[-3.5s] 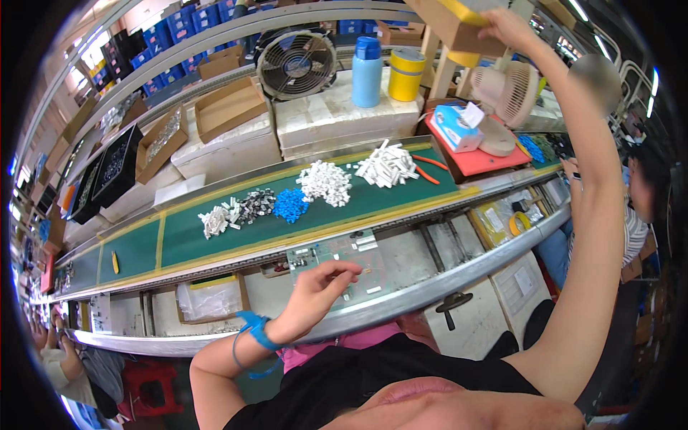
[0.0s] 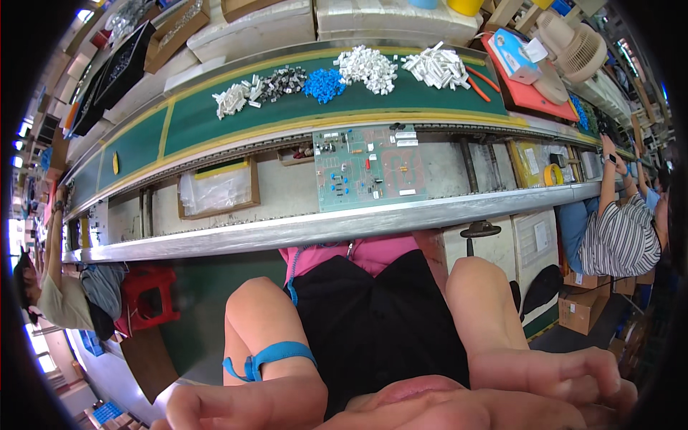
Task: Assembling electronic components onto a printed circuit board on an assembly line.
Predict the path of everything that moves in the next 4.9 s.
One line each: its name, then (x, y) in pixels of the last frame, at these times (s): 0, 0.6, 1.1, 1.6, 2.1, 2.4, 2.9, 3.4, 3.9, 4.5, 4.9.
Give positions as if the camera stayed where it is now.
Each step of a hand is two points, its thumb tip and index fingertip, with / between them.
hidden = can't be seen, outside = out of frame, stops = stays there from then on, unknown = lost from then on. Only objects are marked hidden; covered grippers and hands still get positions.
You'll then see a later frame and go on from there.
green circuit board: (369, 167) (369, 167) (369, 167) (369, 167) (361, 163) (360, 170) (447, 155) (523, 158) stops
green circuit board: (99, 224) (99, 224) (99, 224) (99, 224) (99, 224) (99, 224) (104, 222) (120, 217) (231, 185) (348, 167) (348, 167)
small blue component: hidden hidden hidden hidden hidden hidden hidden hidden hidden (338, 86) (334, 142)

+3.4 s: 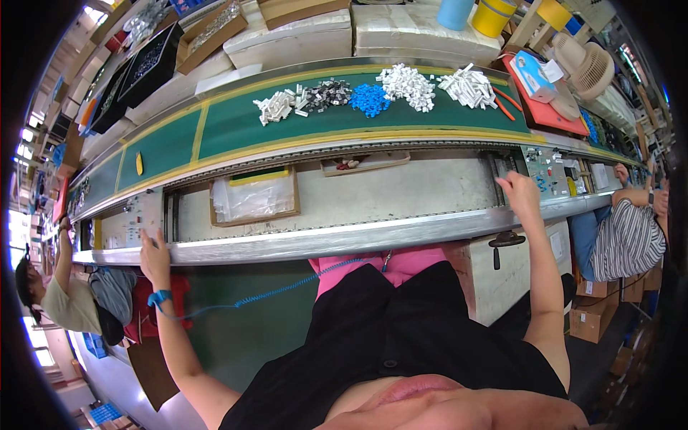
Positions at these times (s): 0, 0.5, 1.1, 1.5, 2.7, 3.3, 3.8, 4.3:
green circuit board: (143, 218) (281, 192) (399, 180) stops
small blue component: hidden hidden (385, 102) (387, 155) (370, 190) (384, 192) stops
small blue component: hidden hidden hidden hidden hidden (372, 111) (352, 144) (359, 176)
left hand: (158, 230)/(143, 228) (318, 243)/(310, 218) (365, 116)/(361, 117) (370, 115)/(365, 111) (368, 115)/(366, 112) (370, 115)/(367, 114) (354, 144)/(353, 139) (360, 179)/(360, 175)
right hand: (501, 178)/(510, 185) (395, 117)/(390, 111) (392, 118)/(392, 115) (392, 156)/(392, 155) (380, 194)/(376, 189) (396, 132)/(390, 128) (387, 129)/(385, 126) (393, 127)/(393, 124)

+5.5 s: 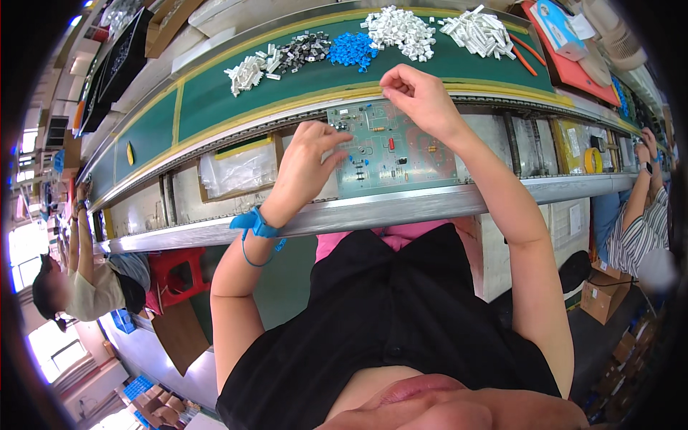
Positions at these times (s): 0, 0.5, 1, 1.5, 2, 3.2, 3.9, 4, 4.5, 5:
small blue component: (382, 89) (368, 165) (368, 168) (368, 171) hidden hidden (381, 173) stops
small blue component: hidden hidden hidden (359, 88) (354, 154) (365, 165) (370, 169) stops
small white connector: hidden hidden hidden hidden hidden (425, 54) (417, 99) (415, 108) (407, 122) (404, 123)
small white connector: hidden hidden hidden hidden hidden hidden hidden hidden (411, 50) (396, 91)
left hand: (343, 152)/(347, 139) (368, 67)/(359, 67) (372, 63)/(368, 59) (355, 93)/(357, 87) (350, 159)/(349, 152) (357, 173)/(358, 163) (409, 64)/(401, 58) (415, 59)/(405, 53) (416, 57)/(407, 54) (392, 93)/(391, 92)
right hand: (385, 93)/(385, 89) (379, 170)/(378, 159) (383, 167)/(378, 158) (384, 167)/(376, 158) (426, 65)/(425, 58) (428, 55)/(429, 47) (424, 104)/(421, 96) (423, 111)/(421, 104) (413, 125)/(410, 118) (431, 69)/(427, 63)

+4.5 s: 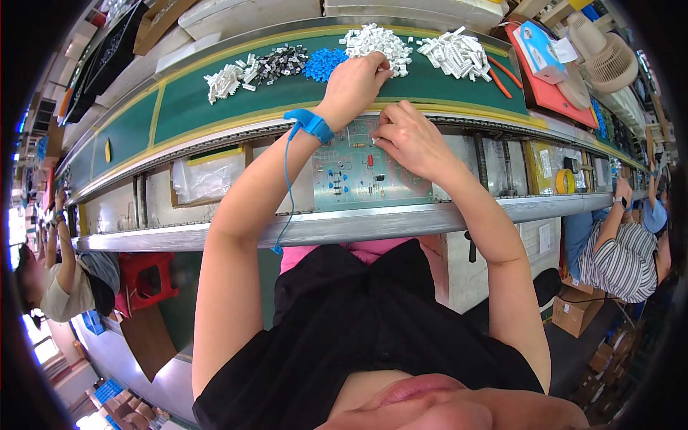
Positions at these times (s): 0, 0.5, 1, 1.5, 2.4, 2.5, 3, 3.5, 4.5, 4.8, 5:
small white connector: (387, 69) (368, 109) (376, 146) (376, 148) stops
small white connector: hidden hidden (401, 75) (412, 71) (399, 131) stops
small white connector: hidden hidden hidden hidden hidden hidden hidden (382, 92) (333, 120) stops
left hand: (391, 76)/(382, 73) (363, 111)/(362, 110) (371, 148)/(371, 144) (365, 152)/(372, 149) (381, 83)/(371, 84) (383, 75)/(373, 76) (382, 75)/(377, 75) (381, 95)/(375, 89) (330, 117)/(329, 111) (330, 122)/(330, 119) (331, 122)/(329, 121)
right hand: (381, 143)/(378, 136) (404, 88)/(401, 82) (404, 76)/(404, 70) (409, 72)/(410, 65) (405, 132)/(405, 128) (406, 133)/(405, 131) (404, 131)/(406, 130) (401, 107)/(396, 101) (409, 78)/(415, 76) (412, 76)/(412, 66) (411, 78)/(408, 67)

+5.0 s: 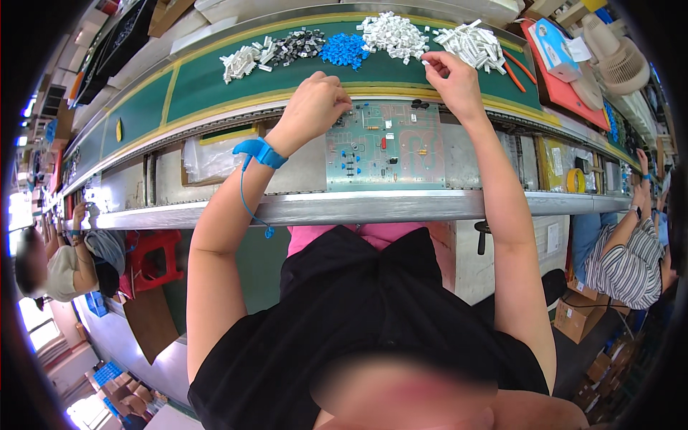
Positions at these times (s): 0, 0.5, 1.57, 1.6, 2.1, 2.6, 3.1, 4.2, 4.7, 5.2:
small white connector: (426, 62) (400, 144) (389, 177) (390, 177) (391, 178) (390, 180) hidden hidden hidden hidden
long white connector: hidden hidden (325, 88) (327, 91) (353, 121) (364, 133) (425, 177) hidden hidden hidden
long white connector: hidden hidden hidden hidden hidden hidden hidden (467, 60) (433, 101) (421, 115)
left hand: (346, 106)/(345, 104) (269, 75)/(278, 65) (316, 91)/(323, 85) (320, 95)/(326, 92) (346, 126)/(351, 117) (356, 141)/(361, 130) (418, 183)/(424, 176) (421, 181)/(425, 178) (413, 185)/(424, 179) (412, 188)/(418, 184)
right hand: (427, 66)/(424, 56) (407, 149)/(408, 137) (395, 183)/(398, 174) (395, 183)/(398, 174) (397, 183)/(399, 174) (394, 184)/(395, 175) (463, 147)/(461, 132) (466, 60)/(471, 56) (449, 101)/(448, 93) (434, 120)/(433, 114)

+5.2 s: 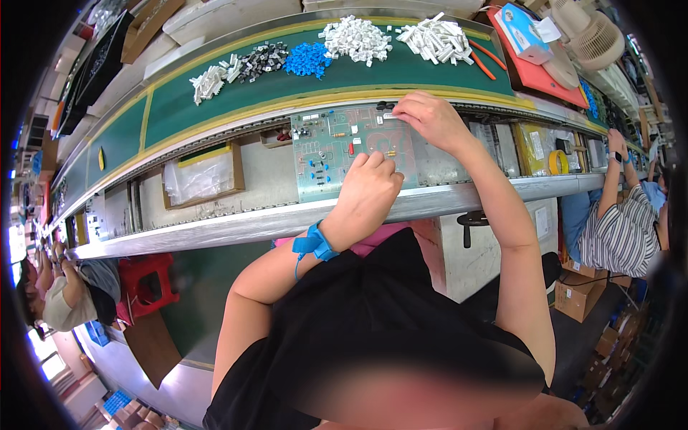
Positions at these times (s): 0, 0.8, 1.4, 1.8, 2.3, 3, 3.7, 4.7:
long white connector: hidden (438, 58) (414, 90) (390, 126) (383, 120) hidden hidden hidden
small black and silver component: hidden hidden hidden (260, 70) (256, 104) (310, 125) (313, 130) (307, 130)
small black and silver component: hidden hidden hidden hidden hidden (263, 58) (319, 93) (319, 120)
left hand: (387, 189)/(393, 185) (322, 124)/(327, 114) (261, 76)/(253, 72) (260, 71)/(249, 69) (253, 108)/(255, 100) (306, 131)/(306, 123) (307, 137)/(309, 130) (282, 104)/(280, 106)
right hand: (403, 118)/(401, 113) (439, 64)/(434, 54) (419, 95)/(418, 86) (392, 129)/(396, 124) (382, 122)/(386, 117) (282, 64)/(267, 57) (322, 93)/(318, 87) (325, 123)/(328, 118)

